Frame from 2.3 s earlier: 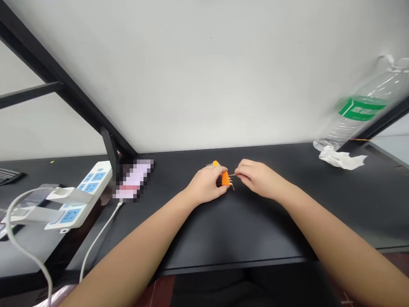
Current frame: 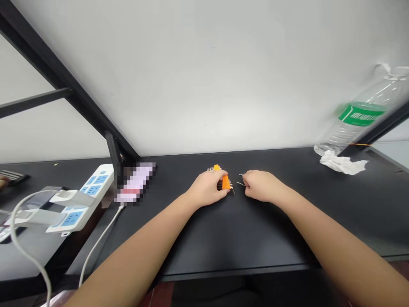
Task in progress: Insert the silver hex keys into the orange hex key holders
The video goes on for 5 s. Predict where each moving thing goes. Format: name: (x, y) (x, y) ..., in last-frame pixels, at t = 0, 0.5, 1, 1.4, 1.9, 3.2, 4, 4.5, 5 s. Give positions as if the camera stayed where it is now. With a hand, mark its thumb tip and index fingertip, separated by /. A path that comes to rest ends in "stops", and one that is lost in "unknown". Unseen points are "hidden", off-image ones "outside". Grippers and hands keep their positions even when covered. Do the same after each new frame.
silver hex key: (241, 183) (234, 178) (232, 179) hidden hidden hidden hidden hidden hidden
right hand: (252, 186)/(251, 187) (245, 179)/(244, 184) (239, 180)/(233, 187) (248, 174)/(246, 177) (253, 179)/(253, 182) (245, 178)/(241, 184) (244, 179)/(244, 180) (247, 181)/(246, 183) (246, 179)/(241, 183)

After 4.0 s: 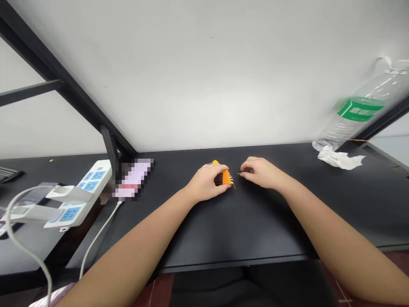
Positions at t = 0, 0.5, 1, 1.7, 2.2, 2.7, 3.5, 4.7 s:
orange hex key holder: (226, 177) (227, 178) (227, 178) (228, 181) (231, 186) (232, 180) (246, 159) (248, 155)
orange hex key holder: (215, 163) (215, 163) (215, 163) (215, 163) (215, 163) (215, 163) (218, 172) (221, 171)
left hand: (229, 185)/(229, 170) (228, 185)/(229, 170) (228, 187)/(230, 173) (230, 190)/(235, 173) (233, 196)/(238, 178) (232, 187)/(233, 169) (222, 178)/(216, 169) (224, 177)/(220, 166)
right hand: (242, 174)/(243, 176) (246, 176)/(244, 178) (245, 174)/(240, 178) (238, 177)/(232, 170) (235, 179)/(240, 178) (230, 174)/(234, 174) (249, 159)/(247, 158) (237, 173)/(236, 173)

